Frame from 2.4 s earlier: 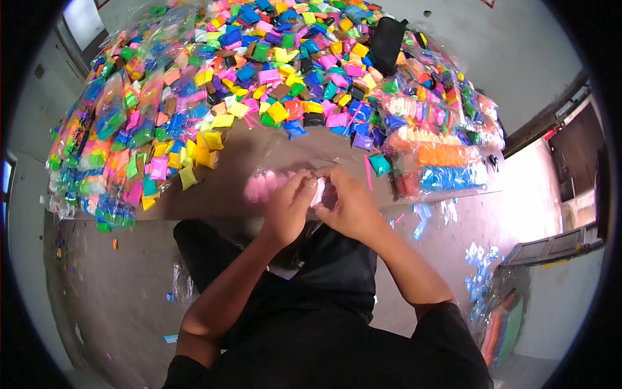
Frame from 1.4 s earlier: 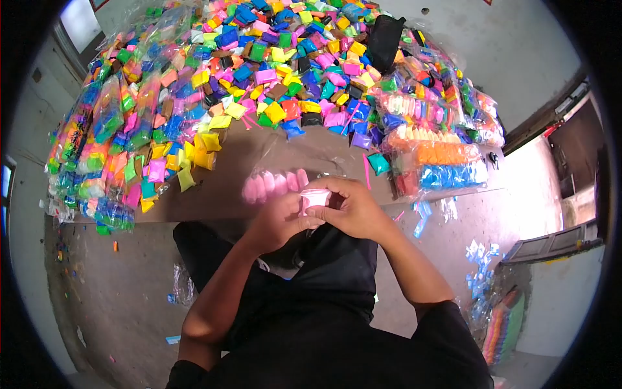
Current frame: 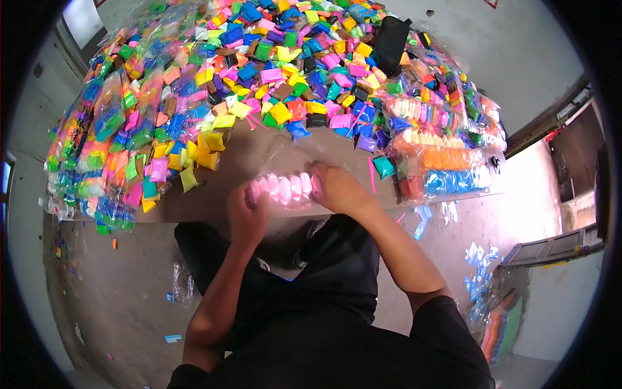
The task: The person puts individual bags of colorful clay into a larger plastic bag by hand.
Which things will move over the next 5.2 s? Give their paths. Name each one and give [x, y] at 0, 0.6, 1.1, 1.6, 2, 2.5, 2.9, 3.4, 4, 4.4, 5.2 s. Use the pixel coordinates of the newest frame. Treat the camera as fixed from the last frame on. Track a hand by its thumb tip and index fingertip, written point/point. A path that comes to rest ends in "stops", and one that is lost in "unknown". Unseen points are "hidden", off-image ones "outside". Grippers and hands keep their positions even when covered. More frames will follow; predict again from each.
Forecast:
left hand: [265, 195]/[251, 183] [271, 185]/[255, 181] [305, 203]/[301, 180] [321, 215]/[318, 184] [320, 218]/[316, 184] [323, 215]/[320, 182] [268, 260]/[266, 247] [213, 264]/[211, 255] [213, 253]/[213, 245] [212, 254]/[213, 247] [209, 178]/[210, 173]
right hand: [316, 188]/[310, 168] [317, 192]/[307, 164] [316, 193]/[309, 161] [318, 189]/[314, 167] [316, 188]/[310, 176] [331, 192]/[323, 167] [383, 183]/[380, 178] [366, 182]/[365, 179] stops

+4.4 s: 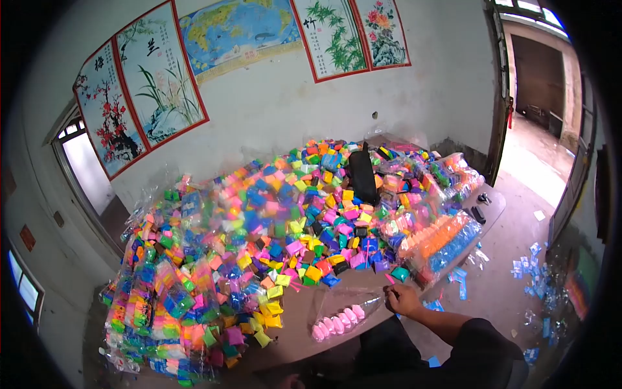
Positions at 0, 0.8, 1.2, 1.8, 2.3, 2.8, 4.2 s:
light pink clay packet: hidden hidden hidden hidden hidden [321, 184] [270, 255]
left hand: [300, 382]/[298, 377] [279, 332]/[278, 329] [285, 334]/[282, 330] [290, 335]/[287, 331] [292, 343]/[290, 338] [296, 340]/[292, 334] [298, 338]/[292, 332]
right hand: [391, 292]/[388, 291] [390, 291]/[388, 288] [394, 282]/[390, 281] [381, 259]/[376, 261] [336, 189]/[341, 183] [333, 190]/[338, 186] [265, 237]/[262, 237]

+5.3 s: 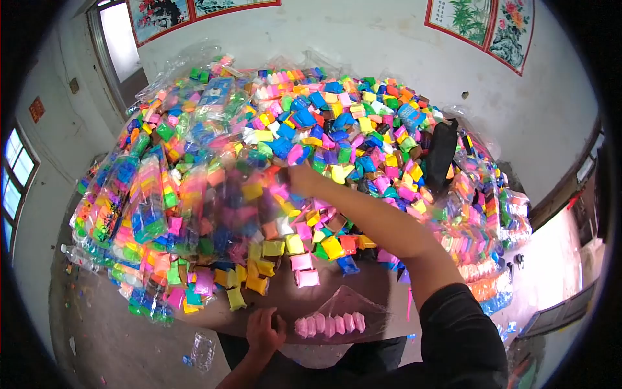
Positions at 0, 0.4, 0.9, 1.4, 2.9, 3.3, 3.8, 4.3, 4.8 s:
light pink clay packet: [301, 262] [301, 262] [301, 262] [301, 262] [324, 272] [373, 263] [422, 326] [406, 371] [360, 385]
light pink clay packet: hidden hidden hidden hidden hidden hidden [312, 258] [291, 283] [291, 283]
left hand: [278, 319]/[274, 311] [278, 317]/[274, 310] [278, 316]/[275, 308] [278, 318]/[275, 310] [258, 175]/[248, 173] [252, 175]/[242, 176] [306, 251]/[303, 247] [362, 336]/[365, 328] [337, 371]/[336, 368]
right hand: [291, 185]/[290, 180] [272, 179]/[270, 170] [256, 183]/[261, 180] [274, 194]/[274, 189] [316, 271]/[312, 259] [347, 256]/[341, 243] [371, 287]/[369, 269] [378, 346]/[378, 324] [360, 373]/[351, 366]

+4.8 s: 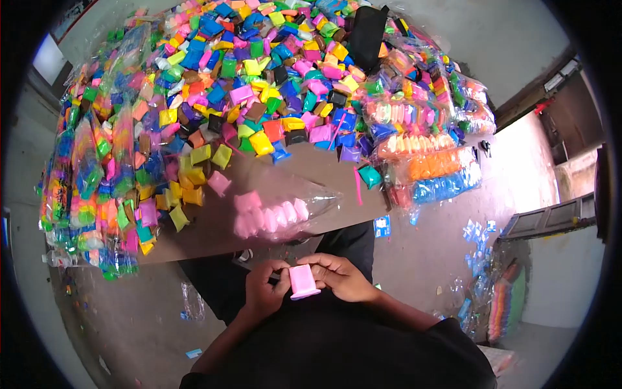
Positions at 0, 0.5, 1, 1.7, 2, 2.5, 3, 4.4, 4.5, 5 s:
light pink clay packet: [302, 281] [292, 298] [294, 278] [296, 258] [298, 251] [303, 244] [319, 200] [311, 207] stops
light pink clay packet: [248, 201] [248, 201] [248, 201] [248, 201] [248, 201] [248, 201] [248, 201] [263, 244] [274, 250] [281, 255]
left hand: [287, 272]/[285, 269] [277, 285]/[283, 281] [276, 269]/[276, 267] [280, 256]/[282, 265] [270, 255]/[275, 266] [279, 232]/[292, 245] [264, 243]/[266, 242] [238, 248]/[235, 245] [253, 260]/[249, 253] [275, 261]/[277, 250]
right hand: [311, 270]/[300, 263] [305, 281]/[301, 279] [301, 263]/[301, 257] [298, 267]/[291, 237] [303, 253]/[298, 236] [306, 249]/[304, 236] [318, 205]/[328, 198] [276, 252]/[278, 228] [275, 256]/[274, 232] [299, 258]/[296, 243]

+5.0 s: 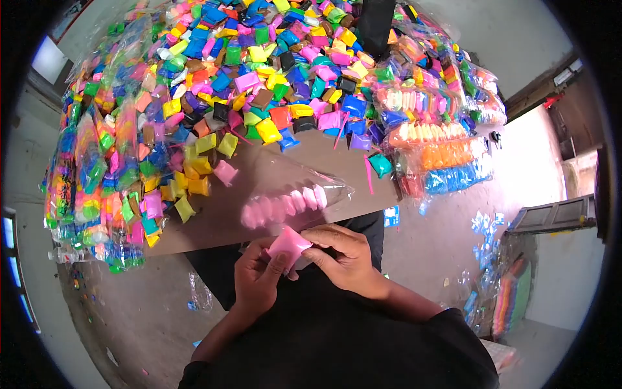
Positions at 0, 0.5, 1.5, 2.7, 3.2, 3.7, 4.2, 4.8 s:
light pink clay packet: [289, 247] [294, 263] [290, 245] [293, 246] [293, 247] [287, 253] [289, 246] [281, 238]
thin pink plastic clay tool: [368, 174] [368, 174] [368, 174] [368, 174] [368, 174] [368, 169] [358, 181] [374, 199]
left hand: [283, 254]/[285, 242] [276, 258]/[283, 244] [265, 240]/[268, 237] [303, 273]/[272, 231] [301, 275]/[260, 233] [291, 253]/[283, 239] [294, 236]/[294, 235] [286, 234]/[285, 230]
right hand: [307, 250]/[304, 235] [311, 247]/[309, 242] [307, 267]/[300, 245] [315, 252]/[315, 246] [317, 253]/[315, 249] [370, 184]/[371, 181] [365, 187]/[368, 186] [368, 210]/[366, 200]

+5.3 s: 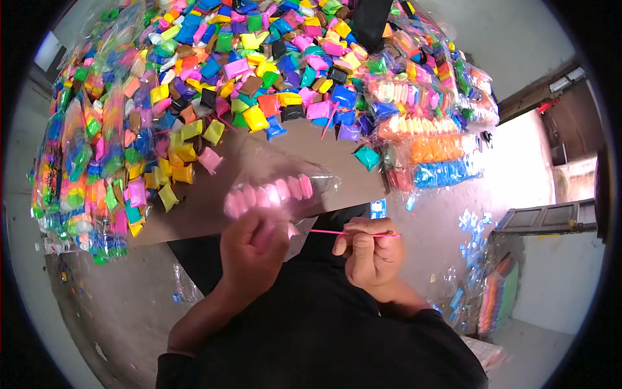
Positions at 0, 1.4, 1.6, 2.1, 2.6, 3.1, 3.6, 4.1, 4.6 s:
light pink clay packet: [272, 231] [276, 239] [273, 238] [277, 240] [268, 236] [268, 236] [274, 235] [282, 243] [275, 234]
thin pink plastic clay tool: [354, 233] [314, 231] [316, 225] [313, 228] [328, 223] [316, 234] [335, 240] [312, 262] hidden
left hand: [279, 225]/[280, 223] [291, 241]/[289, 237] [291, 240]/[289, 237] [294, 241]/[291, 237] [281, 237]/[278, 232] [279, 236]/[276, 229] [265, 219]/[275, 222] [247, 203]/[281, 212] [238, 194]/[273, 204]
right hand: [346, 231]/[340, 225] [307, 242]/[305, 242] [309, 230]/[304, 234] [321, 229]/[317, 251] [318, 225]/[307, 224] [295, 246]/[302, 248] [303, 236]/[300, 233] [285, 251]/[286, 225] [284, 248]/[281, 217]

